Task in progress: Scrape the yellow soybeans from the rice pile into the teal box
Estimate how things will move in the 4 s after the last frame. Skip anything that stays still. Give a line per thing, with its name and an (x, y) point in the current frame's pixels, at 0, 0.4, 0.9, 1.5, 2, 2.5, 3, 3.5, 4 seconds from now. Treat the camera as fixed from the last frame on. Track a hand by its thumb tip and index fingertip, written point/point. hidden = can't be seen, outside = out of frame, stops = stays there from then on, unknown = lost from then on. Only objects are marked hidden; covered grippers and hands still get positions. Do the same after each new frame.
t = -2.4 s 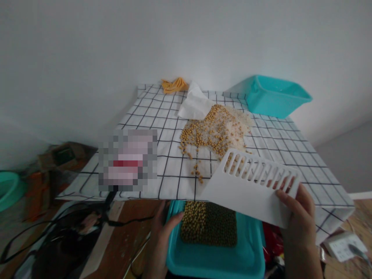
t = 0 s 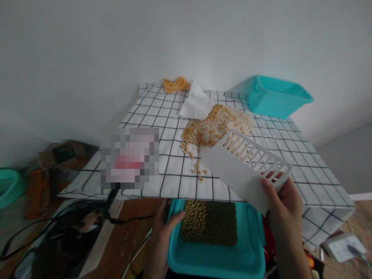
white slotted plastic scraper: (246, 169) (244, 168) (239, 174) (241, 176) (241, 179) (245, 189) (245, 178) (245, 178) (242, 175)
right hand: (263, 180)/(263, 175) (261, 180)/(260, 174) (259, 185)/(258, 175) (262, 188)/(260, 179) (261, 189)/(259, 179) (269, 189)/(265, 183) (265, 182)/(263, 175) (267, 183)/(262, 175) (260, 182)/(257, 174)

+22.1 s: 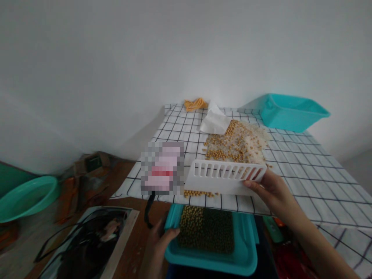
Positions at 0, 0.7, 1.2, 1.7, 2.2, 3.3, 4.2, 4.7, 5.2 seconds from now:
white slotted plastic scraper: (225, 177) (226, 185) (268, 175) (257, 156) (240, 150) (219, 153) (221, 172) (223, 178) (238, 177)
teal box with green and yellow beans: (212, 237) (213, 235) (232, 240) (246, 242) (243, 242) (224, 241) (212, 238) stops
left hand: (177, 225)/(176, 214) (178, 228)/(178, 214) (193, 235)/(192, 217) (207, 241)/(204, 221) (204, 235)/(201, 222) (188, 232)/(188, 219) (179, 230)/(182, 208) stops
right hand: (243, 182)/(241, 182) (247, 188)/(244, 188) (284, 189)/(284, 186) (271, 165)/(272, 165) (255, 156)/(255, 154) (237, 161)/(236, 159) (240, 178)/(239, 179) (241, 185)/(240, 187) (256, 185)/(254, 180)

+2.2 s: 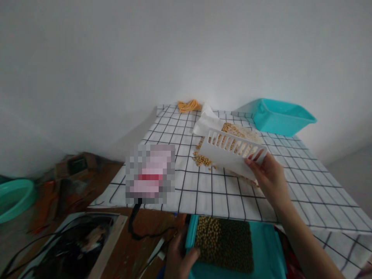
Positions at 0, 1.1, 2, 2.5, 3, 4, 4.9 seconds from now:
white slotted plastic scraper: (232, 154) (211, 157) (213, 177) (214, 184) (230, 182) (247, 189) (245, 178)
teal box with green and yellow beans: (234, 250) (215, 250) (202, 247) (202, 247) (203, 247) (204, 247) (207, 246)
left hand: (193, 244)/(191, 230) (177, 242)/(177, 227) (167, 241)/(171, 215) (168, 240)/(171, 217) (167, 240)/(172, 217) (169, 239)/(172, 217) (171, 242)/(174, 219)
right hand: (247, 161)/(247, 159) (228, 166)/(228, 164) (231, 183)/(231, 185) (232, 192)/(231, 193) (247, 190)/(246, 186) (266, 195)/(264, 190) (262, 189)/(263, 184)

